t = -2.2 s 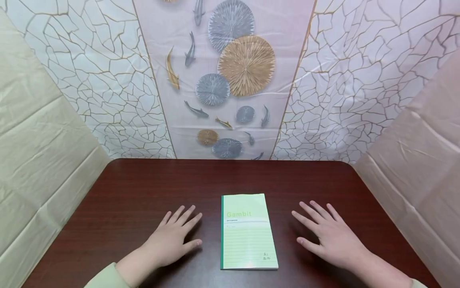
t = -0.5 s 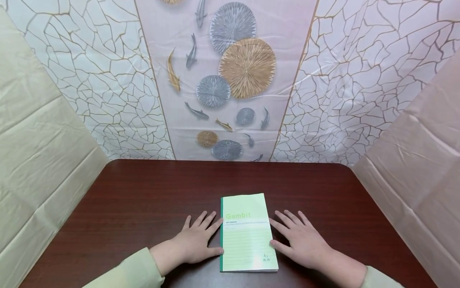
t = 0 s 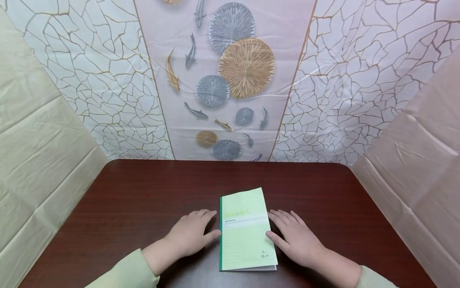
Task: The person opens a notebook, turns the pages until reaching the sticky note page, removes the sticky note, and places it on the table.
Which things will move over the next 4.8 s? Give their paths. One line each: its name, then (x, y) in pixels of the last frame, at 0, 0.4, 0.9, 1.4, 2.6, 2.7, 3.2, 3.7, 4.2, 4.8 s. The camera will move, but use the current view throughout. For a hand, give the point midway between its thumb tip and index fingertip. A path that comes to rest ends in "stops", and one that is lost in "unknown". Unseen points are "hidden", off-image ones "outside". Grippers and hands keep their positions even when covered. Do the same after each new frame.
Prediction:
green-covered lined notebook: (246, 230) (245, 229) (243, 230) (241, 232) (229, 232) (227, 232) (222, 231) stops
left hand: (223, 221) (215, 211) (217, 206) (224, 200) (201, 204) (197, 205) (185, 212) (178, 220) (180, 228) (188, 234)
right hand: (271, 221) (269, 217) (259, 210) (236, 221) (259, 232) (263, 232) (269, 233) unknown

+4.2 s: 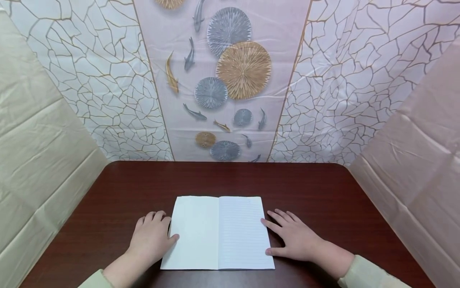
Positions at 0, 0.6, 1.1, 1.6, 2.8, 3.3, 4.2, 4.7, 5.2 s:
left hand: (179, 228) (188, 234) (214, 235) (229, 234) (230, 237) unknown

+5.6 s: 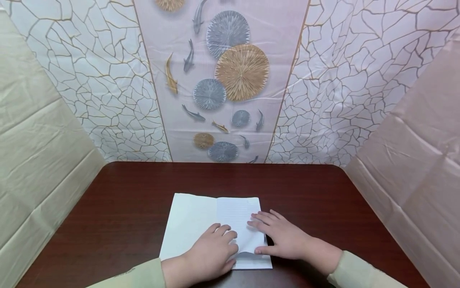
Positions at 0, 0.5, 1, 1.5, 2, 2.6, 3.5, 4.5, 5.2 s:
left hand: (238, 254) (236, 247) (226, 226) (196, 229) (175, 240) (170, 257) (189, 240) (231, 243) (231, 243)
right hand: (256, 235) (270, 219) (265, 232) (262, 238) stops

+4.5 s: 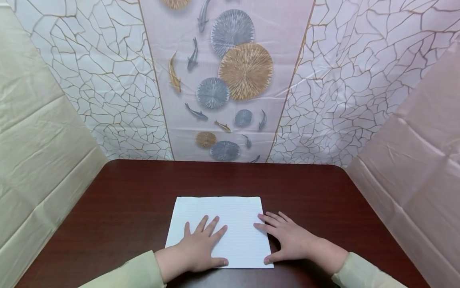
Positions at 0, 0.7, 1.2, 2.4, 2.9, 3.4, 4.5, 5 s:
left hand: (233, 242) (233, 242) (233, 241) (241, 255) (238, 253) (233, 247) (193, 229) (177, 241)

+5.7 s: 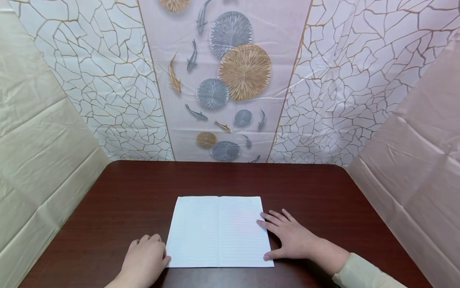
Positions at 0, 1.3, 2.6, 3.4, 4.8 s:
left hand: (170, 258) (228, 239) unknown

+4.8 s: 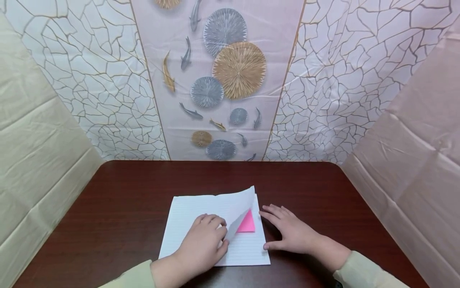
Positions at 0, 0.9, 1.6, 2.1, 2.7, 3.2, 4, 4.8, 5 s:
left hand: (230, 237) (191, 229) (171, 241) (166, 254) (167, 257) (191, 239) (228, 234) stops

